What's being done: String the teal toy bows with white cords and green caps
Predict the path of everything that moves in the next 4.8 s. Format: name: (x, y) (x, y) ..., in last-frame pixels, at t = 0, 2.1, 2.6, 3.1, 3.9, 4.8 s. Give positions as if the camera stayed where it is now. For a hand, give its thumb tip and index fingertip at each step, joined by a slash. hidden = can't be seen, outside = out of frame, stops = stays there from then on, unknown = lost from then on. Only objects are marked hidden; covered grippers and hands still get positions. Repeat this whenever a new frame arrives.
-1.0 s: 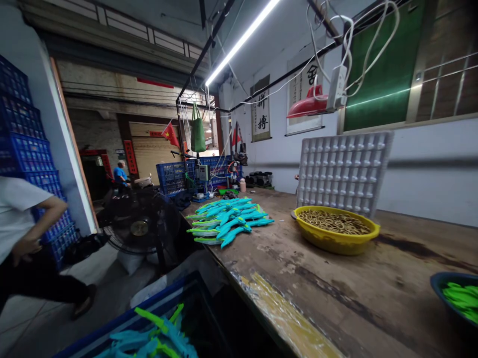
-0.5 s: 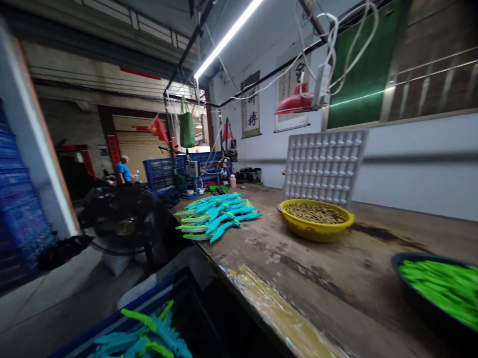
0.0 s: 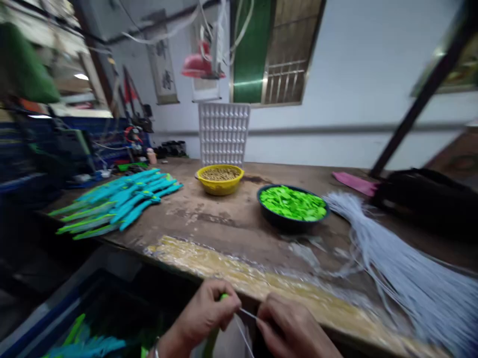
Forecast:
teal toy bow with green limbs: (213, 333) hidden hidden (201, 328) (236, 280) (259, 299)
white cord: (246, 314) hidden hidden (154, 292) (180, 292) (149, 292)
green plastic cap: hidden hidden hidden (301, 194) (268, 297) (269, 308)
right hand: (267, 324)/(263, 336) (299, 223)/(299, 223) (287, 202)/(290, 199) (305, 191)/(305, 181) (268, 303)/(270, 301) (276, 300)/(274, 302)

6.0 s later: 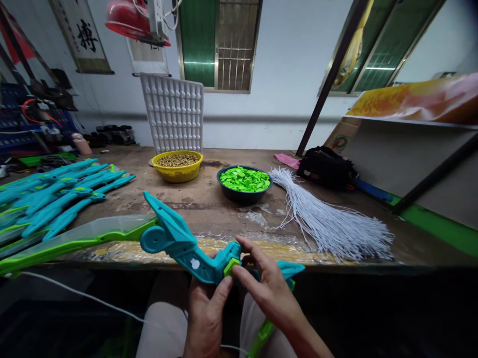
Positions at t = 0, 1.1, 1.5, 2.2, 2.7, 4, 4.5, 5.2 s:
teal toy bow with green limbs: (223, 266) (163, 244) (133, 233) (181, 244) (203, 265) (215, 272) (216, 271) (217, 268)
white cord: (93, 298) (134, 212) (173, 209) (212, 257) (248, 275) (286, 271) (285, 275) (303, 271)
green plastic cap: (232, 266) (157, 242) hidden hidden hidden hidden hidden hidden
green plastic cap: hidden hidden hidden (219, 198) (207, 258) (212, 260) (217, 260) (217, 260)
left hand: (226, 273)/(217, 253) (156, 242)/(156, 229) (137, 226)/(145, 219) (178, 243)/(200, 244) (203, 264)/(218, 271) (225, 270)/(238, 278) (229, 273)/(238, 281) (226, 269)/(230, 274)
right hand: (234, 265)/(234, 239) (240, 195)/(242, 196) (244, 177)/(246, 175) (220, 195)/(218, 196) (204, 249)/(198, 257) (215, 256)/(211, 258) (223, 255)/(221, 257) (232, 273)/(221, 264)

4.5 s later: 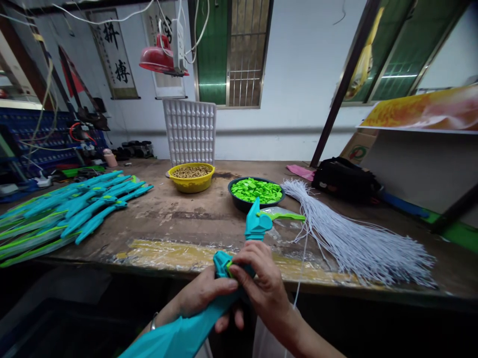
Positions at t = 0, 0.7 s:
white cord: (298, 288) (317, 285)
left hand: (241, 281)/(250, 292) (238, 278)/(242, 285)
right hand: (235, 263)/(232, 265) (243, 281)/(233, 271)

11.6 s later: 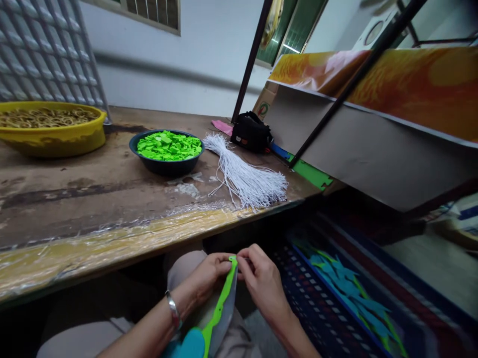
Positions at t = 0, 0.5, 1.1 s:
teal toy bow with green limbs: (193, 344) (198, 357) (229, 305)
white cord: (237, 261) (246, 267) hidden
right hand: (241, 256)/(237, 264) (242, 260)/(238, 268) (241, 266)/(236, 275)

